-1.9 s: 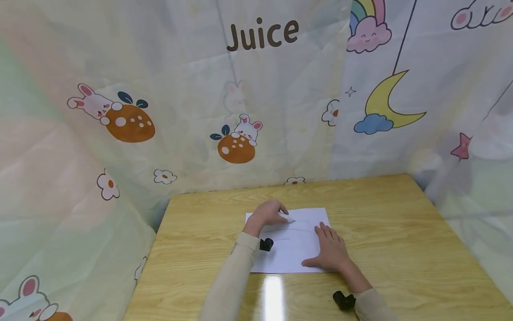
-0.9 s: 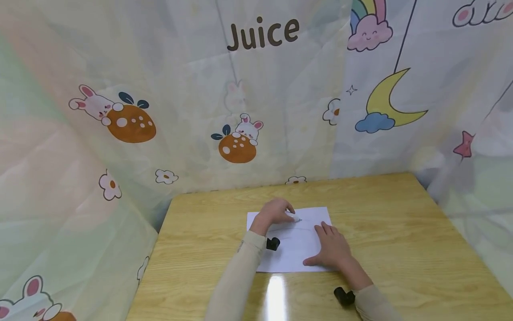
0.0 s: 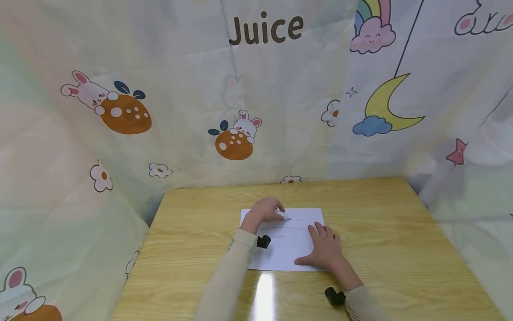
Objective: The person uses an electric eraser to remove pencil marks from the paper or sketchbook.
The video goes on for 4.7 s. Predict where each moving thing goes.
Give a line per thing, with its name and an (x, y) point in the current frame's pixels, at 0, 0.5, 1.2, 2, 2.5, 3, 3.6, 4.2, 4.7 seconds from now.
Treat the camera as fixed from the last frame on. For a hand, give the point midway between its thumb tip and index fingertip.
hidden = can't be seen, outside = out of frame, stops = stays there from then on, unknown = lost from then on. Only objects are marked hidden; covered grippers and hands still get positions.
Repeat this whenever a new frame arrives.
white electric eraser: (282, 215) (283, 215) (292, 214) (291, 215) (294, 215) (297, 215) (280, 218) (244, 232) (244, 229)
left hand: (289, 219) (290, 218) (296, 219) (297, 219) (299, 219) (301, 219) (285, 221) (249, 235) (249, 231)

